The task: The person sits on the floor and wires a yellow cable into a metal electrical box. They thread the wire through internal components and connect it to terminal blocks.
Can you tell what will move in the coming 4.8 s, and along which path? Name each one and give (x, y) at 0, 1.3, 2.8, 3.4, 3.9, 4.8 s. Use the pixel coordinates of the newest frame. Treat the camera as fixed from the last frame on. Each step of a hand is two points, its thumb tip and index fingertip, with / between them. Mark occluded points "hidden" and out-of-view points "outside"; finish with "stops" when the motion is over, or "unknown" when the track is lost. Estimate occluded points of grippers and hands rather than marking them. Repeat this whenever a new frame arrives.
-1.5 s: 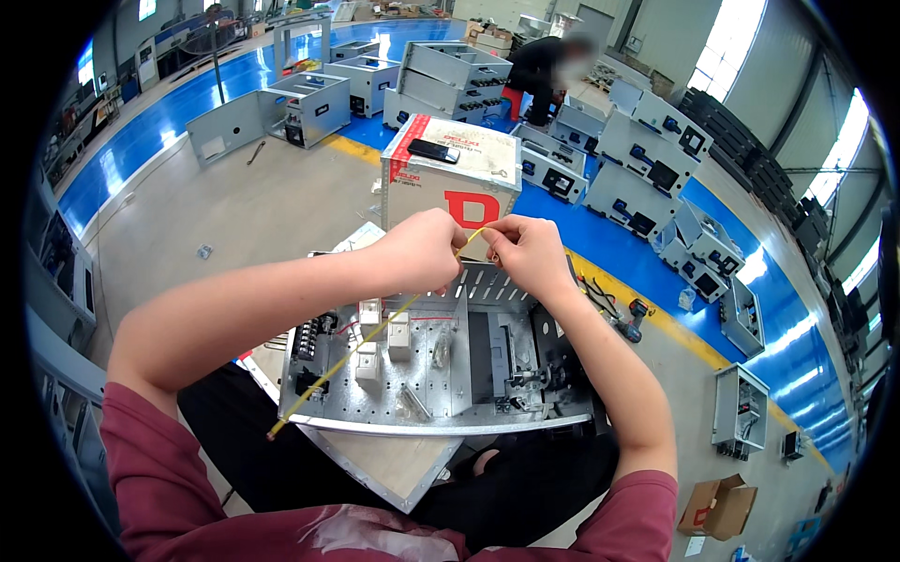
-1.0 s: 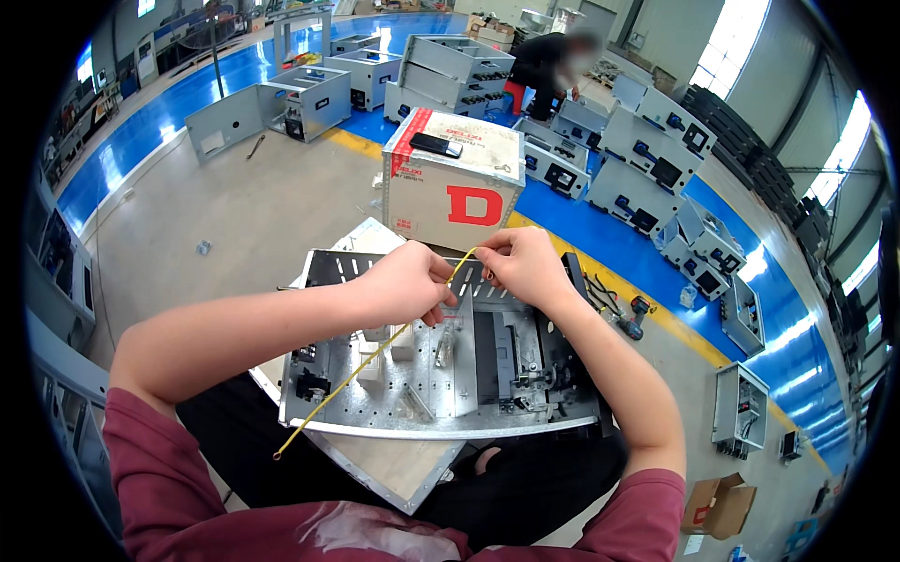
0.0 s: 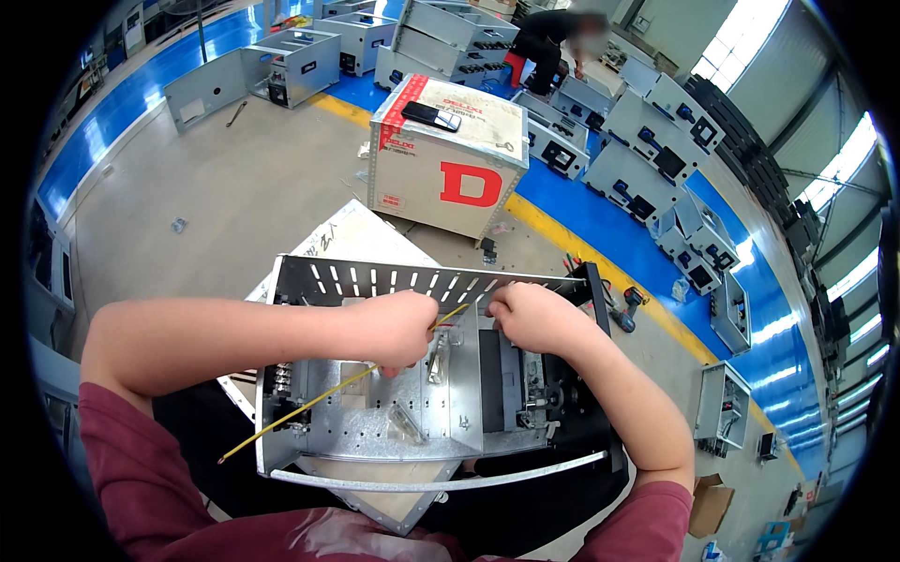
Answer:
yellow wire with looped ends: (359, 375) (374, 408) (368, 418) (373, 422) (306, 391) (579, 304)
left hand: (425, 341)/(417, 343) (412, 393)/(391, 395) (414, 390)/(387, 394) (411, 403)/(389, 400) (393, 359)/(360, 370) (384, 385)/(383, 369)
right hand: (490, 312)/(492, 316) (479, 329)/(485, 334) (481, 324)/(491, 329) (481, 323)/(493, 330) (482, 284)/(483, 317) (463, 369)/(450, 346)

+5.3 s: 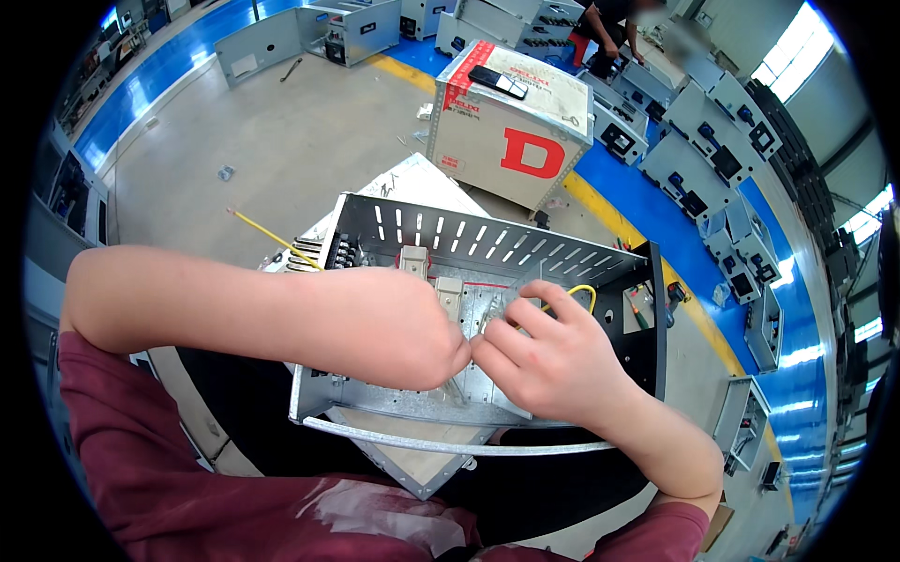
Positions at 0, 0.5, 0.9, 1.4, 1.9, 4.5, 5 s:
yellow wire with looped ends: (471, 341) (441, 351) (420, 333) (433, 336) (431, 316) hidden (436, 341)
left hand: (403, 344)/(413, 334) (379, 358)/(401, 341) (349, 351)/(363, 334) (350, 347)/(355, 331) (364, 320)/(380, 291) unknown
right hand: (499, 356)/(500, 346) (493, 345)/(479, 336) (500, 331)/(484, 316) (545, 274)/(550, 281) (540, 273)/(535, 289) (563, 331)/(553, 314) (551, 301)/(556, 306)

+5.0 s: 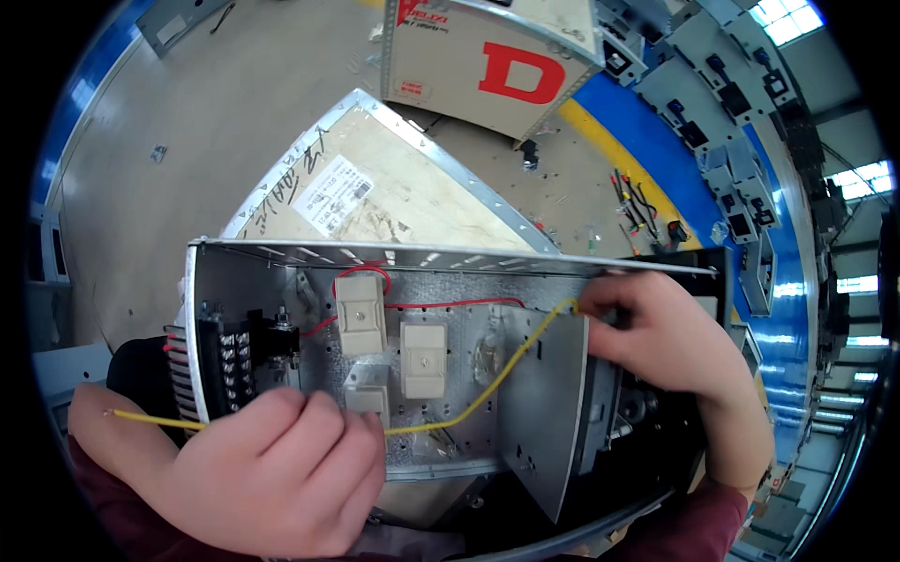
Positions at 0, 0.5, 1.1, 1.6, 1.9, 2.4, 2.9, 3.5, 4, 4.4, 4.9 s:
yellow wire with looped ends: (415, 429) (416, 421) (403, 438) (413, 423) (411, 427) (403, 417) (335, 370) (718, 491) (624, 483) (705, 382) (667, 377)
beige current transformer block: (367, 402) (367, 402) (367, 402) (367, 402) (367, 402) (367, 402) (367, 402) (394, 406) (459, 505) (447, 461) (443, 466)
left hand: (328, 464)/(346, 430) (325, 453)/(333, 432) (323, 463)/(344, 428) (326, 464)/(329, 435) (334, 453)/(327, 435) (334, 449)/(331, 432) (364, 513)/(331, 478) (380, 466)/(392, 382) (416, 511)/(491, 524) (416, 489)/(458, 463) (405, 487)/(464, 470)
right hand: (580, 333)/(582, 325) (567, 321)/(572, 314) (565, 321)/(574, 317) (575, 321)/(576, 310) (527, 444)/(526, 417) (423, 430)/(419, 415) (453, 439)/(442, 413) (729, 503)/(730, 505) (640, 495)/(646, 492) (500, 444)/(506, 439) (488, 445)/(485, 435)

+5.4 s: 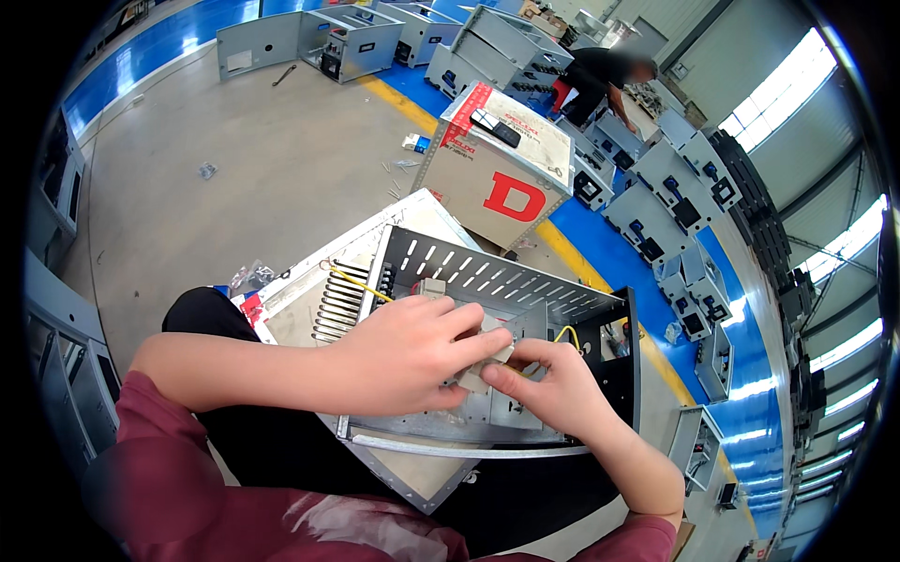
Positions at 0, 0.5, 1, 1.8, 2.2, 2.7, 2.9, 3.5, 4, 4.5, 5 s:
yellow wire with looped ends: (562, 333) (522, 361) (513, 382) (565, 350) (519, 304) (477, 305) (474, 323) (462, 300) (478, 347) (466, 352) (452, 341)
beige current transformer block: (482, 362) (492, 344) (486, 371) (487, 425) (509, 360) (478, 380) (468, 395) (448, 390) (448, 386) (430, 383) (415, 392)
left hand: (451, 391)/(502, 342) (454, 382)/(496, 315) (422, 368)/(482, 344) (467, 372)/(483, 369) (503, 320)/(510, 275) (465, 311)/(504, 332) (455, 333)/(495, 357) (445, 313)/(475, 344) (448, 346)/(465, 342) (435, 352)/(429, 348) (414, 316)/(440, 356)
right hand: (482, 376)/(492, 370) (486, 378)/(496, 362) (481, 402)/(498, 390) (486, 438)/(510, 423) (511, 392)/(509, 369) (488, 427)/(489, 399) (483, 449)/(476, 413) (465, 445)/(463, 402) (467, 441)/(463, 393) (454, 435)/(457, 384) (510, 342)/(493, 329)

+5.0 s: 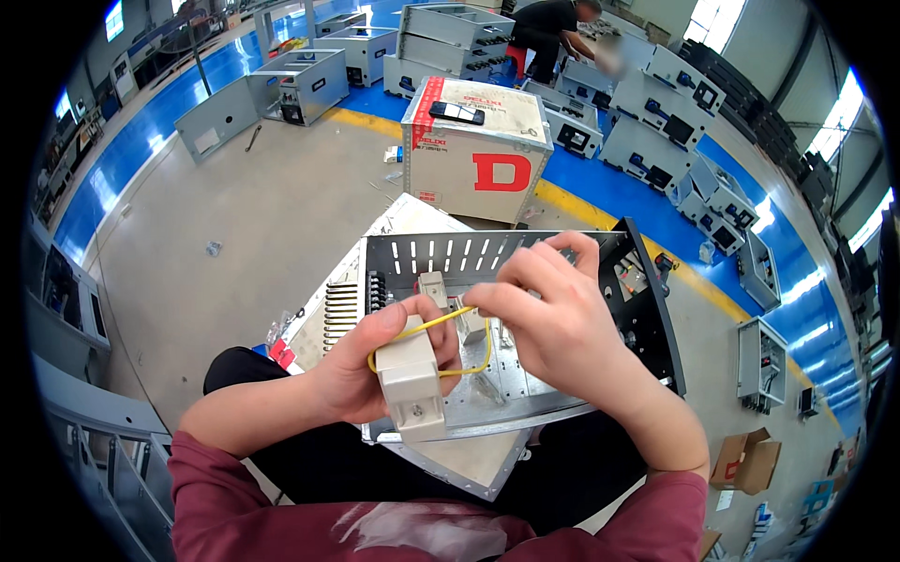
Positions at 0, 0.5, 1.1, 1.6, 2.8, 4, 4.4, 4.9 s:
yellow wire with looped ends: (436, 323) (442, 314) (441, 340) (436, 279) (452, 305) (442, 274) (451, 292) (456, 290)
beige current transformer block: (409, 379) (409, 384) (379, 376) (404, 371) (436, 369) (454, 299) (458, 313) (462, 313)
left hand: (384, 309)/(431, 340) (346, 316)/(431, 347) (299, 302)/(394, 324) (319, 319)/(407, 322) (399, 396)/(424, 315) (422, 291)/(446, 272) (444, 320)/(458, 281) (447, 312)/(471, 263)
right hand: (500, 308)/(474, 300) (525, 300)/(498, 294) (508, 379)/(498, 367) (471, 319)/(467, 319) (476, 346)/(470, 344) (454, 348)/(442, 341) (469, 368)/(445, 367) (472, 373)/(448, 369)

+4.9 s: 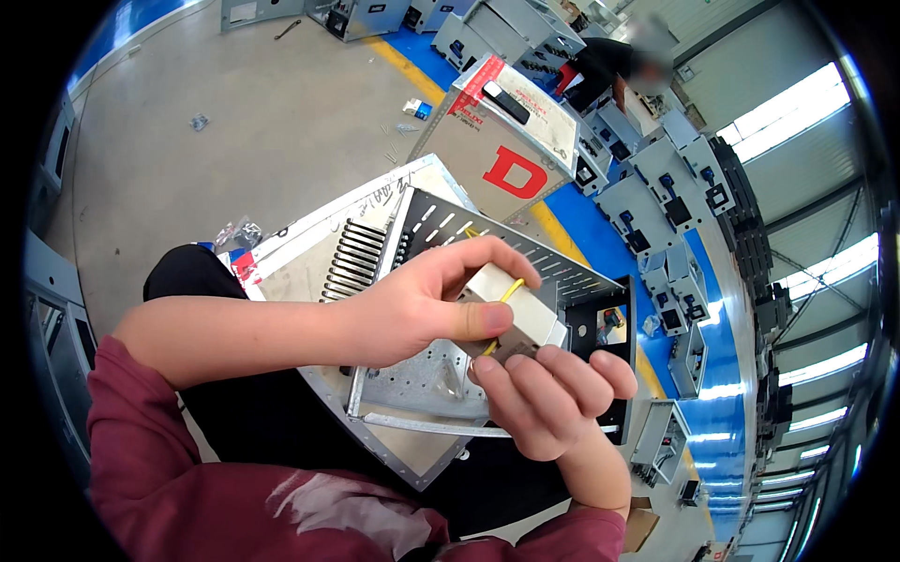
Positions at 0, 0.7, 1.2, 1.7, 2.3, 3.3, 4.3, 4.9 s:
yellow wire with looped ends: (510, 291) (510, 283) (494, 255) (474, 280) (465, 296) (494, 251) (529, 291) (514, 296)
beige current transformer block: (512, 316) (515, 308) (493, 314) (478, 333) (465, 337) (493, 289) (512, 344) (506, 331)
left hand: (512, 314)/(528, 268) (511, 308)/(526, 281) (473, 253)/(506, 251) (460, 261)/(493, 263) (457, 278)/(478, 268) (475, 246)/(497, 256) (536, 279)/(542, 304) (505, 268)/(524, 290)
right hand: (483, 373)/(473, 366) (485, 363)/(470, 350) (521, 340)/(527, 273) (500, 354)/(488, 258) (517, 343)/(485, 286) (481, 348)/(481, 308) (519, 320)/(524, 303) (549, 284)/(537, 249)

